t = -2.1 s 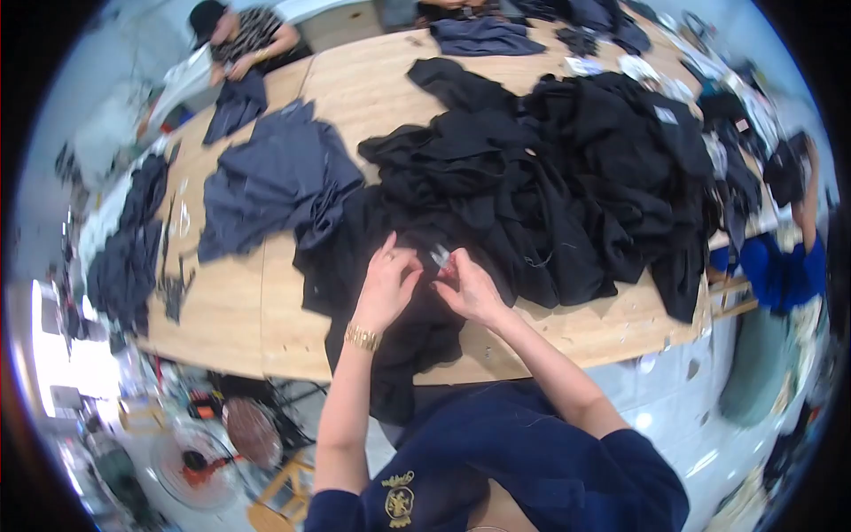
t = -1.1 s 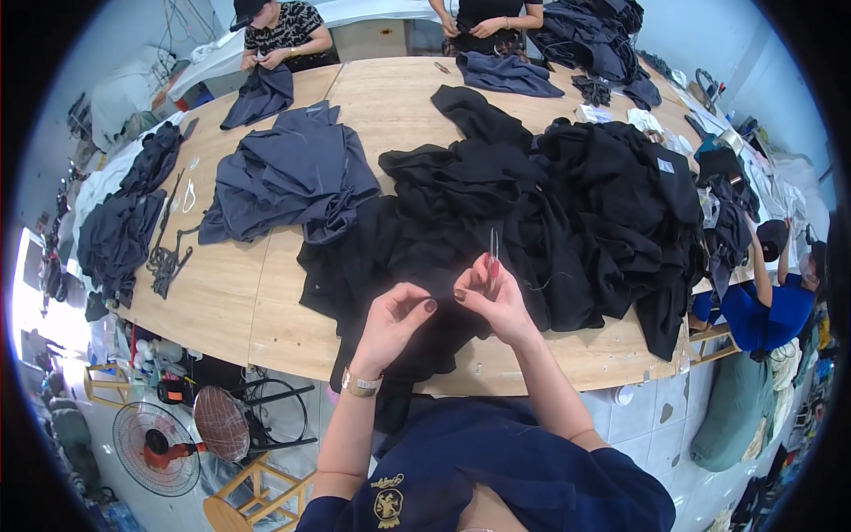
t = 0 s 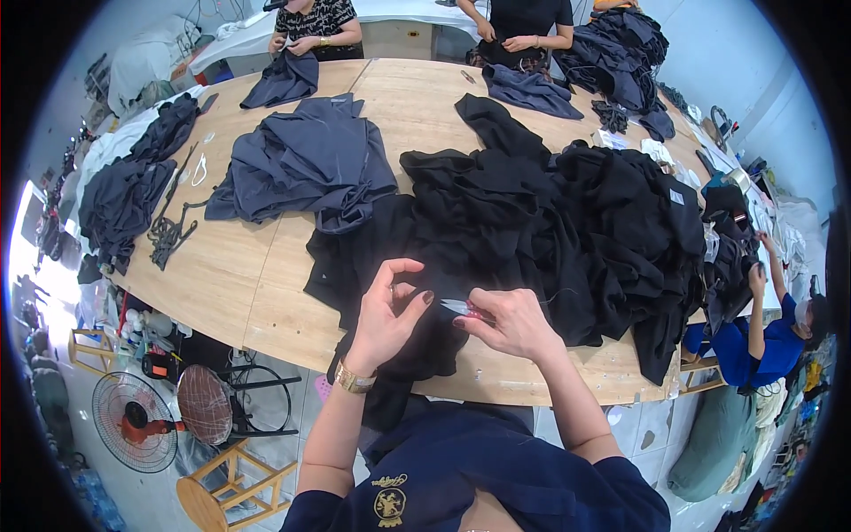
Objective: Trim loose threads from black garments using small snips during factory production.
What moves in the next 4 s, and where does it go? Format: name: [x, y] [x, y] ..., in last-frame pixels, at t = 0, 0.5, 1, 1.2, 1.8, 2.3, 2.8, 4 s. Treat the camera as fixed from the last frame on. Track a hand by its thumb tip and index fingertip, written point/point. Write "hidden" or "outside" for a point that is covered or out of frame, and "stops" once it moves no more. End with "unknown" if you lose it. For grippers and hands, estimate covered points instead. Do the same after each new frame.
red-handled thread snips: [467, 310] [467, 316] [476, 289] [482, 276] [435, 366] [486, 320] [496, 321] [464, 308]
black garment: [423, 335] [424, 340] [428, 336] [427, 337] [425, 316] [429, 312] [431, 307] [428, 302]
left hand: [428, 297]/[418, 271] [432, 301]/[425, 270] [434, 301]/[430, 271] [434, 301]/[431, 272] [420, 307]/[429, 312] [398, 304]/[425, 303] [402, 310]/[410, 305] [414, 313]/[421, 305]
right hand: [458, 324]/[486, 315] [461, 328]/[485, 318] [471, 305]/[484, 307] [451, 312]/[473, 298] [447, 349]/[449, 347] [452, 324]/[468, 314] [461, 343]/[486, 330] [444, 325]/[460, 323]

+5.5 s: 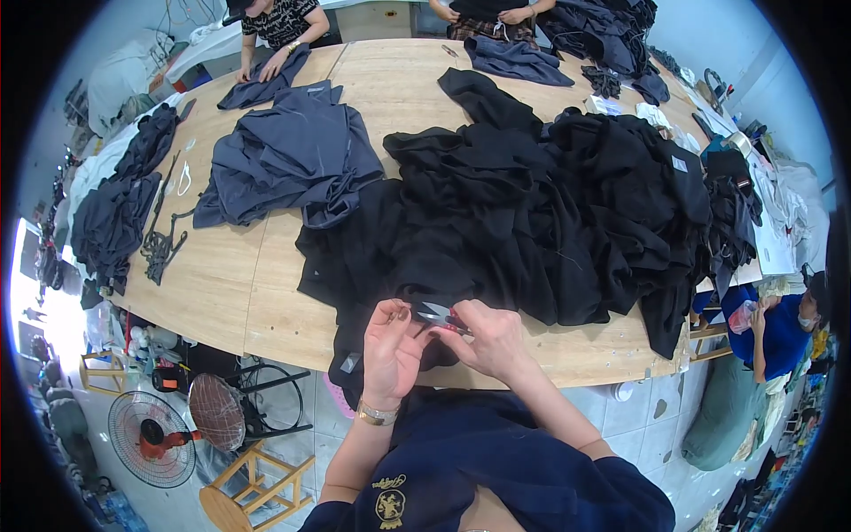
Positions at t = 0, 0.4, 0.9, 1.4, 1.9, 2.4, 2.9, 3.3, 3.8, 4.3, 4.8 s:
red-handled thread snips: [443, 318] [436, 312] [455, 306] [443, 316] [460, 301] [466, 297] [443, 319] [448, 308] [446, 318] [461, 305] [449, 321]
left hand: [401, 314]/[401, 307] [413, 325]/[411, 316] [411, 321]/[405, 303] [415, 322]/[389, 293] [416, 320]/[389, 293] [411, 316]/[379, 289] [418, 322]/[382, 292] [419, 323]/[381, 292] [420, 325]/[382, 294] [427, 334]/[389, 294] [421, 326]/[390, 292]
right hand: [436, 332]/[460, 319] [433, 324]/[458, 315] [444, 320]/[467, 313] [438, 331]/[460, 321] [440, 309]/[447, 301] [461, 300]/[461, 305] [433, 331]/[453, 320] [441, 318]/[456, 318] [439, 324]/[452, 321] [441, 309]/[444, 308] [436, 321]/[441, 307]

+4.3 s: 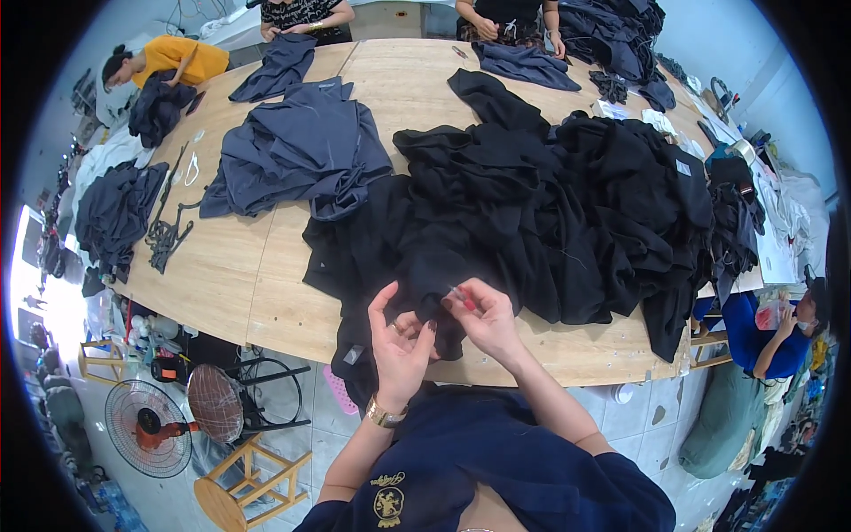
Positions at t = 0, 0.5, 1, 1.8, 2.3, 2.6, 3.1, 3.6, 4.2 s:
red-handled thread snips: [465, 299] [453, 314] [450, 311] [453, 310] [494, 273] [494, 283] [506, 261] [502, 269] [478, 272]
black garment: [425, 295] [422, 296] [422, 297] [421, 296] [424, 307] [418, 313] [420, 319] [437, 315] [425, 318]
left hand: [432, 326]/[396, 286] [426, 318]/[396, 284] [411, 314]/[388, 287] [413, 318]/[388, 289] [390, 317]/[374, 294] [370, 327]/[356, 309] [380, 339]/[375, 316] [420, 294]/[417, 289] [428, 286]/[424, 283]
right hand: [446, 302]/[449, 302] [441, 314]/[446, 300] [443, 321]/[458, 315] [442, 321]/[460, 313] [480, 282]/[487, 289] [469, 299]/[492, 284] [482, 276]/[497, 270] [473, 288]/[491, 284] [452, 296]/[474, 292]

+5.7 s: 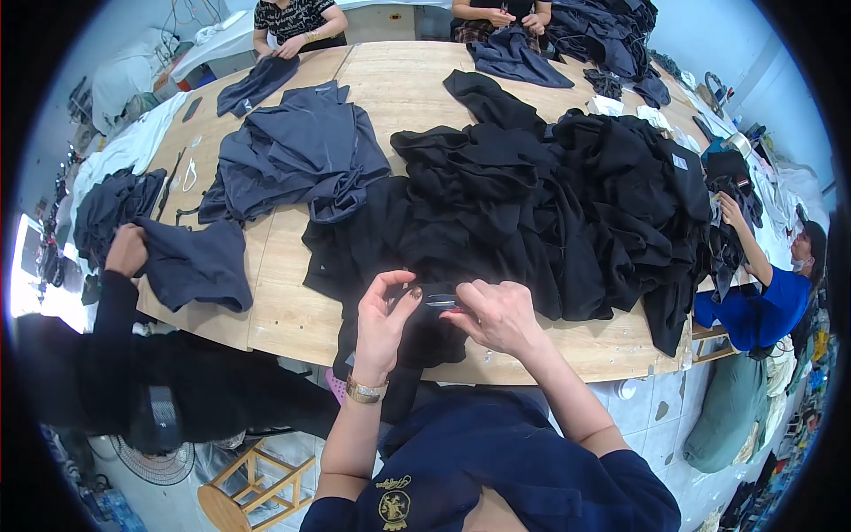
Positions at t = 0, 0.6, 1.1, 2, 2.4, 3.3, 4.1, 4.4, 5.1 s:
red-handled thread snips: [448, 302] [451, 302] [453, 303] [477, 310] [598, 277] [580, 307] [511, 254] [496, 255] [419, 302]
black garment: [419, 322] [420, 325] [422, 326] [416, 318] [437, 322] [436, 327] [412, 322] [412, 315] [408, 321]
left hand: [418, 294]/[413, 276] [420, 293]/[414, 275] [424, 294]/[418, 275] [367, 312]/[370, 308] [353, 335]/[334, 327] [319, 386]/[312, 380] [321, 321]/[311, 310] [384, 328]/[378, 313] [383, 318]/[381, 319]

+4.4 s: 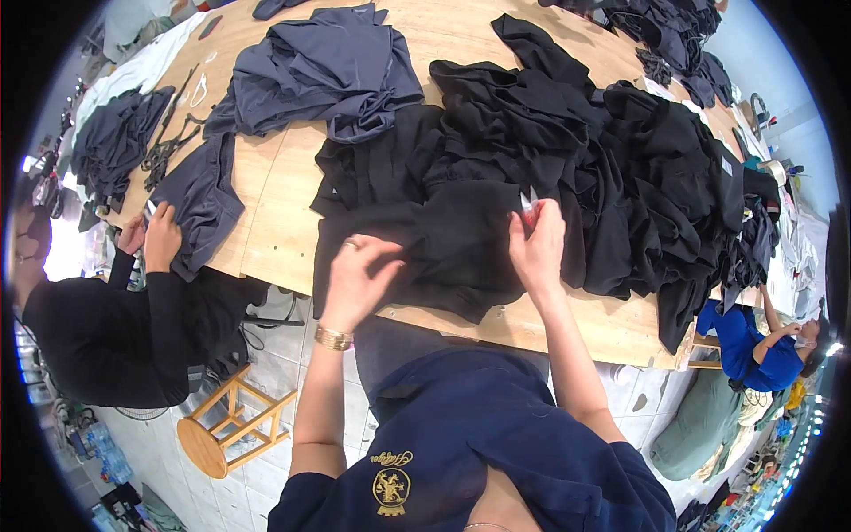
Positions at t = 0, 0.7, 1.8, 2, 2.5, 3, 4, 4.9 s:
red-handled thread snips: [529, 206] [437, 242] [454, 228] [456, 226] [457, 212] [445, 258] [442, 264] [654, 209]
black garment: [428, 255] [422, 261] [429, 268] [429, 269] [432, 275] [430, 279] [429, 280] [408, 196]
left hand: [395, 265]/[391, 248] [395, 255]/[392, 255] [418, 255]/[420, 254] [417, 254]/[419, 251] [428, 256]/[425, 248] [415, 239]/[414, 245] [419, 241]/[416, 248] [238, 257]/[231, 247]
right hand: [516, 216]/[529, 209] [451, 247]/[452, 234] [448, 250]/[464, 235] [439, 246]/[456, 237] [436, 237]/[453, 228] [452, 263]/[462, 269] [445, 272]/[469, 273] [598, 224]/[623, 220]

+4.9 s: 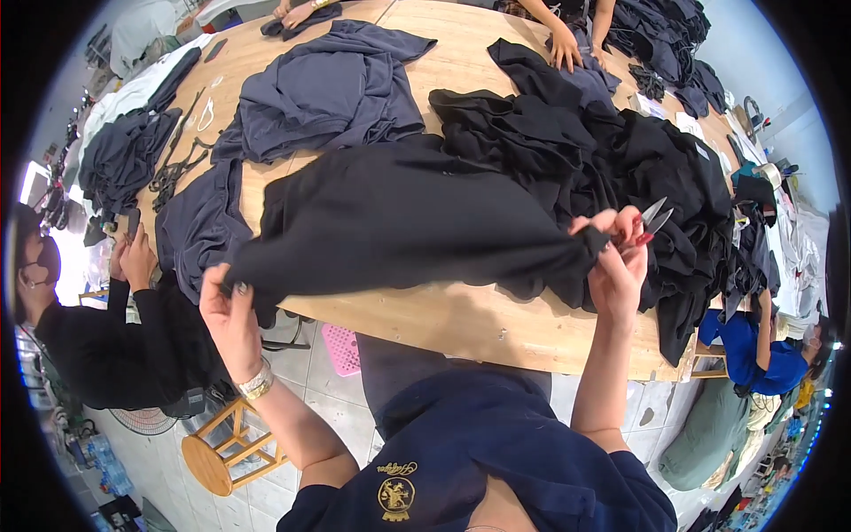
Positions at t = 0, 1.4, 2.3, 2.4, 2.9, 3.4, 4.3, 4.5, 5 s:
red-handled thread snips: [645, 227] [549, 255] [546, 263] [539, 264] [497, 276] [444, 294] [461, 286] [448, 290] [472, 262]
black garment: [412, 226] [465, 293] [431, 298] [434, 299] [437, 290] [440, 273] stops
left hand: [250, 281]/[243, 272] [461, 235]/[435, 218] [336, 263]/[328, 265] [378, 286]/[367, 282] [409, 297]/[408, 287] [408, 300]/[405, 294] [409, 296]/[414, 287] [417, 299]/[406, 278] [421, 293]/[414, 280]
right hand: [591, 246]/[615, 240] [525, 261]/[536, 261] [524, 266]/[540, 266] [515, 265]/[531, 266] [472, 284]/[488, 282] [428, 300]/[433, 285] [438, 293]/[443, 275] [426, 295]/[428, 280] [444, 278]/[441, 279]

